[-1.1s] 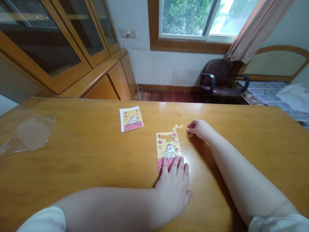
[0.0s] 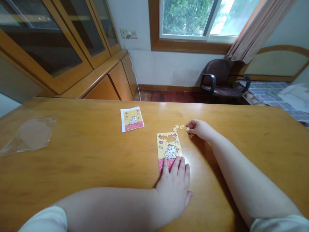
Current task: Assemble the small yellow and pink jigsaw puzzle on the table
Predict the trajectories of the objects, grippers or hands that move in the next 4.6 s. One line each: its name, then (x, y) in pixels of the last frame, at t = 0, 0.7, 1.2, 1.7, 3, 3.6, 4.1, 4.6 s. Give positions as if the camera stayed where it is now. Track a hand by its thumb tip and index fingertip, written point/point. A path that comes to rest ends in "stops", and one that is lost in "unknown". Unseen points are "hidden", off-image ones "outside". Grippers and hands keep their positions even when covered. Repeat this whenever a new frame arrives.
yellow puzzle piece: (188, 128) (187, 130) (168, 138) (166, 140) (164, 140) stops
right hand: (187, 132)/(187, 128) (187, 132)/(188, 129) (171, 139)/(171, 139) (168, 145)/(167, 147) (165, 148)/(163, 144) (165, 148)/(163, 140) (164, 149)/(162, 139) (182, 128)/(176, 127)

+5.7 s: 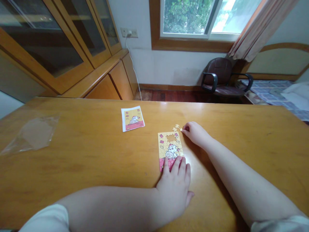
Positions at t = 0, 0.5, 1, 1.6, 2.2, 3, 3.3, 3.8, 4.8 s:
yellow puzzle piece: (181, 130) (180, 132) (180, 130) (170, 133) (169, 135) stops
left hand: (197, 192)/(190, 165) (198, 191)/(190, 164) (197, 192)/(190, 165) (197, 191)/(190, 165) (197, 191)/(190, 165) (194, 185)/(188, 161) (190, 172)/(185, 161) (164, 137)/(164, 136) (166, 138)/(165, 140)
right hand: (182, 130)/(184, 131) (182, 133)/(182, 132) (183, 131)/(182, 131) (173, 134)/(171, 134) (171, 135)/(169, 136) (174, 134)/(172, 135) (174, 135)/(172, 135) (174, 137)/(173, 138) (174, 135)/(174, 140)

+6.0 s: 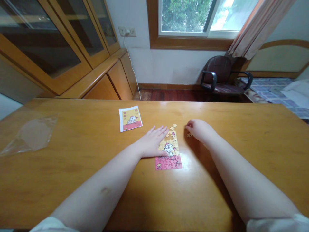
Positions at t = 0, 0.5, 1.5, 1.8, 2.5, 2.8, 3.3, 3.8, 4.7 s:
yellow puzzle piece: (189, 135) (188, 135) (168, 136) stops
left hand: (169, 156)/(170, 130) (168, 150)/(169, 130) (165, 141)/(168, 136) (166, 142)/(169, 138) (166, 142)/(169, 138) (166, 142)/(168, 140) (166, 142)/(168, 139) (167, 145)/(168, 137) (166, 142)/(170, 135)
right hand: (188, 128)/(187, 128) (190, 136)/(190, 137) (173, 135)/(170, 136) (172, 137)/(169, 137) (172, 135)/(170, 135) (173, 137)/(173, 137) (172, 138)/(171, 136) (172, 140)/(171, 138) (172, 136)/(170, 135)

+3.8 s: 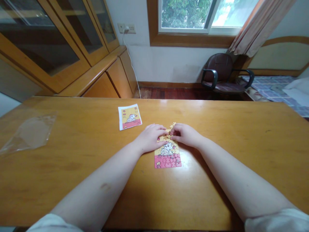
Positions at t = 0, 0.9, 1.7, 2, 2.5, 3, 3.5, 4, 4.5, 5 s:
left hand: (167, 143)/(168, 135) (166, 140)/(170, 133) (166, 139)/(168, 138) (166, 140)/(167, 141) (166, 140)/(168, 141) (166, 141)/(170, 139) (166, 142)/(169, 140) (166, 141)/(169, 138) (164, 136)/(167, 134) (164, 135)/(167, 134)
right hand: (172, 138)/(171, 136) (172, 134)/(170, 133) (172, 136)/(171, 137) (171, 137)/(169, 137) (172, 137)/(171, 137) (173, 134)/(172, 133) (172, 135)/(173, 135) (179, 124)/(174, 123) (179, 125)/(176, 125) (177, 127)/(177, 127)

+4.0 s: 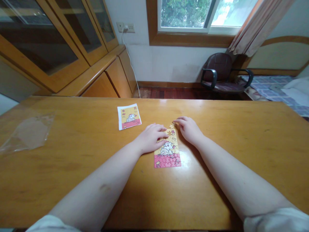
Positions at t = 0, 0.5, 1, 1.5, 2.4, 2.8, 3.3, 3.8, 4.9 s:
yellow puzzle piece: (173, 122) (176, 124) (175, 127) (167, 132) stops
left hand: (165, 141)/(168, 138) (164, 136)/(167, 134) (163, 134)/(166, 134) (164, 135)/(167, 134) (166, 139)/(167, 134) (165, 139)/(167, 135) (166, 141)/(169, 136) (165, 140)/(169, 135) (166, 143)/(170, 141)
right hand: (178, 124)/(173, 122) (179, 124)/(176, 125) (177, 127)/(176, 127) (170, 133)/(167, 133) (171, 133)/(168, 132) (171, 134)/(169, 133) (174, 131)/(170, 132) (173, 133)/(170, 133) (172, 135)/(169, 133)

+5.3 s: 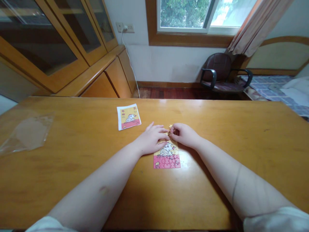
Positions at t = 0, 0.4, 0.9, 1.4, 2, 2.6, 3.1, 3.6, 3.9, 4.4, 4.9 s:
left hand: (167, 143)/(169, 142) (165, 141)/(169, 139) (166, 142)/(169, 139) (165, 142)/(169, 139) (165, 142)/(169, 139) (165, 141)/(170, 139) (165, 141)/(169, 139) (165, 141)/(170, 139) (165, 141)/(169, 139) (165, 138)/(168, 138) (164, 138)/(167, 136)
right hand: (172, 135)/(172, 135) (173, 128)/(171, 127) (172, 131)/(171, 131) (175, 133)/(173, 132) (172, 133)/(173, 133) (173, 133)/(173, 133) (171, 133)/(171, 133) (172, 133)/(170, 133) (171, 135)/(169, 136) (171, 135)/(169, 136) (174, 127)/(170, 125)

